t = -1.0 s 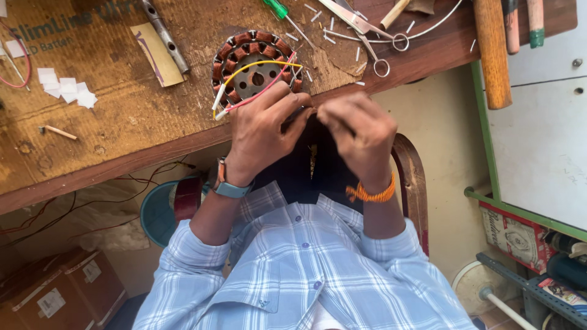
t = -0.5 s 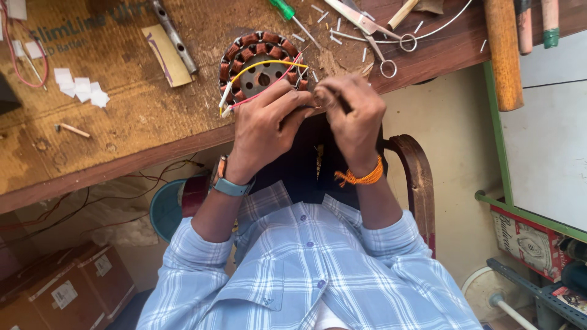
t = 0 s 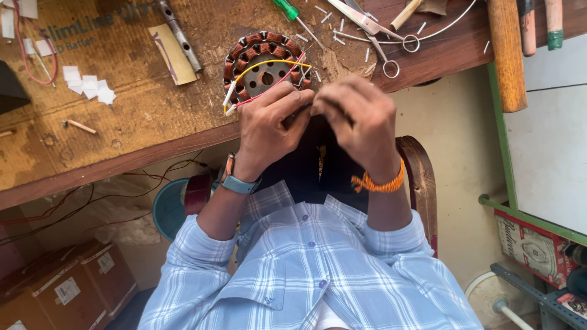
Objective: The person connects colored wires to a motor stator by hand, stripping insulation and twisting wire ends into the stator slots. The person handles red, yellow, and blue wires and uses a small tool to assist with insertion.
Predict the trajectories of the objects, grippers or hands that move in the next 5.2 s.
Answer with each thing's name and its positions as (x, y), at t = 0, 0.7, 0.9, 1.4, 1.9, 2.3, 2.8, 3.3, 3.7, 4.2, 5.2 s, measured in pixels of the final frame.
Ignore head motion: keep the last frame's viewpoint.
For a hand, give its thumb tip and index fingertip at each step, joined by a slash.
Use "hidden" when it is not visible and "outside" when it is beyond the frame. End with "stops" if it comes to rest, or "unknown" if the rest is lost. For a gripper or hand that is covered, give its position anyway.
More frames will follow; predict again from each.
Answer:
thin copper wire ends: (314, 104) (315, 103) (318, 108) (320, 106) (317, 103) (318, 105) (319, 108) (321, 110) (327, 108) (323, 107) (326, 114)
right hand: (318, 101)/(324, 95) (319, 90)/(323, 85) (324, 111)/(331, 106) (327, 101)/(333, 99) (322, 91)/(328, 87) (322, 93)/(327, 89) (323, 111)/(325, 105) (324, 114)/(326, 107) (330, 106)/(338, 103) (325, 97)/(332, 95) (328, 114)/(333, 110)

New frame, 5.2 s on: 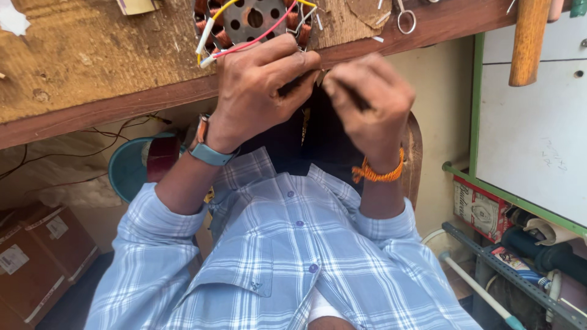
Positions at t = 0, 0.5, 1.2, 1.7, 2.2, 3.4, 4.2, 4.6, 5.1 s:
steel scissors: (401, 5) (401, 5) (401, 5) (401, 5) (401, 5) outside (360, 97) (321, 78) (317, 77)
thin copper wire ends: (323, 73) (319, 66) (320, 63) (323, 49) (318, 61) hidden hidden (305, 62) (301, 61)
left hand: (316, 73)/(313, 61) (317, 72)/(314, 60) (313, 69)/(312, 58) (311, 63)/(309, 51) (310, 61)/(308, 52) (311, 47)/(305, 42) (309, 54)/(304, 45) (306, 64)/(301, 53) (301, 64)/(298, 53)
right hand: (325, 74)/(332, 68) (325, 64)/(329, 62) (326, 55)/(331, 51) (332, 49)/(337, 37) (317, 60)/(326, 54) (426, 31)/outside (322, 133)/(328, 91) (284, 136)/(306, 89) (288, 147)/(304, 106)

